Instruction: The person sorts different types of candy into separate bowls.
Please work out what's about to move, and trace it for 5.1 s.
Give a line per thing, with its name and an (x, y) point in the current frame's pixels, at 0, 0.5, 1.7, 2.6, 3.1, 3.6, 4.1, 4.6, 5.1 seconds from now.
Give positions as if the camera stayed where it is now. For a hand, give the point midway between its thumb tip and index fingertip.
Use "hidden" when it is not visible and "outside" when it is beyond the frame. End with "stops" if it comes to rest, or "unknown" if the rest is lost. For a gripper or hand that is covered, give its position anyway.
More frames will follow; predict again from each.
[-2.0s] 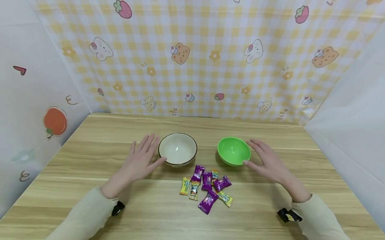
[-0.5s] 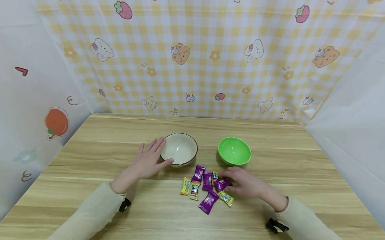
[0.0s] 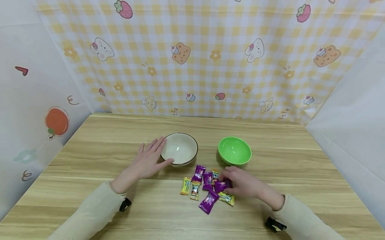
purple wrapped candy: (223, 185) (224, 182) (222, 163) (204, 153) (196, 147) (191, 139) (186, 138) (177, 154) (177, 154)
right hand: (220, 188) (219, 188) (219, 162) (203, 151) (194, 145) (188, 137) (183, 136) (184, 137) (190, 149)

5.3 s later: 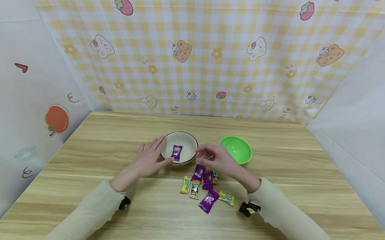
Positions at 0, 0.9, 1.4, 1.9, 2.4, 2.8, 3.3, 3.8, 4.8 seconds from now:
purple wrapped candy: (209, 201) (208, 201) (207, 199) (207, 199) (207, 196) (207, 192) (209, 182) (209, 171) (196, 145)
right hand: (195, 159) (205, 196) (207, 201) (208, 201) (207, 197) (207, 191) (209, 182) (209, 170) (195, 145)

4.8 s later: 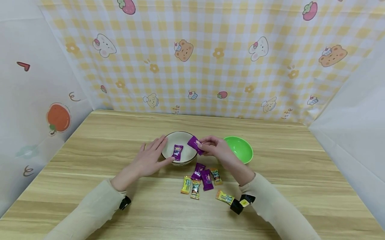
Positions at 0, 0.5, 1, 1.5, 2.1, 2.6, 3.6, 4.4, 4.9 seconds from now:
purple wrapped candy: (197, 145) (190, 141) (185, 141) (184, 155) stops
right hand: (196, 145) (189, 140) (186, 137) (191, 138) (201, 154) (208, 167) (205, 174) (200, 177) (199, 179)

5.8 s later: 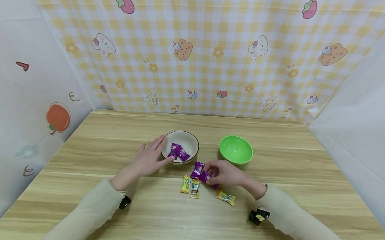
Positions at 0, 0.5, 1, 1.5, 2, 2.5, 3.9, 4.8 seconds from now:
purple wrapped candy: (208, 179) (211, 175) (214, 163) (215, 148) (206, 142) (196, 141) (172, 152) (172, 152)
right hand: (203, 180) (205, 174) (210, 160) (210, 144) (200, 137) (191, 136) (191, 137) (201, 159)

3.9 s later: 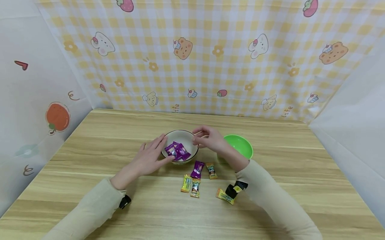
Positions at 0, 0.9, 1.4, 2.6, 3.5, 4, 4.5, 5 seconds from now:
purple wrapped candy: (198, 169) (198, 169) (198, 169) (198, 170) (200, 167) (203, 165) (208, 157) (207, 149)
right hand: (191, 137) (201, 159) (197, 162) (195, 169) (197, 165) (200, 163) (206, 155) (204, 146)

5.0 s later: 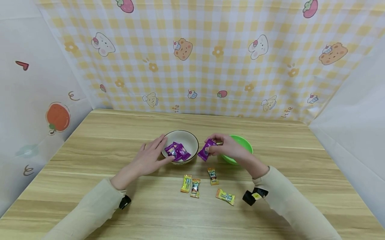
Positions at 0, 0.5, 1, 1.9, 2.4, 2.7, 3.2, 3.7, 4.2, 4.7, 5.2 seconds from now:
purple wrapped candy: (207, 149) (198, 143) (190, 141) (185, 153) stops
right hand: (204, 147) (195, 141) (187, 139) (195, 138) (218, 145) (229, 148) (238, 150) stops

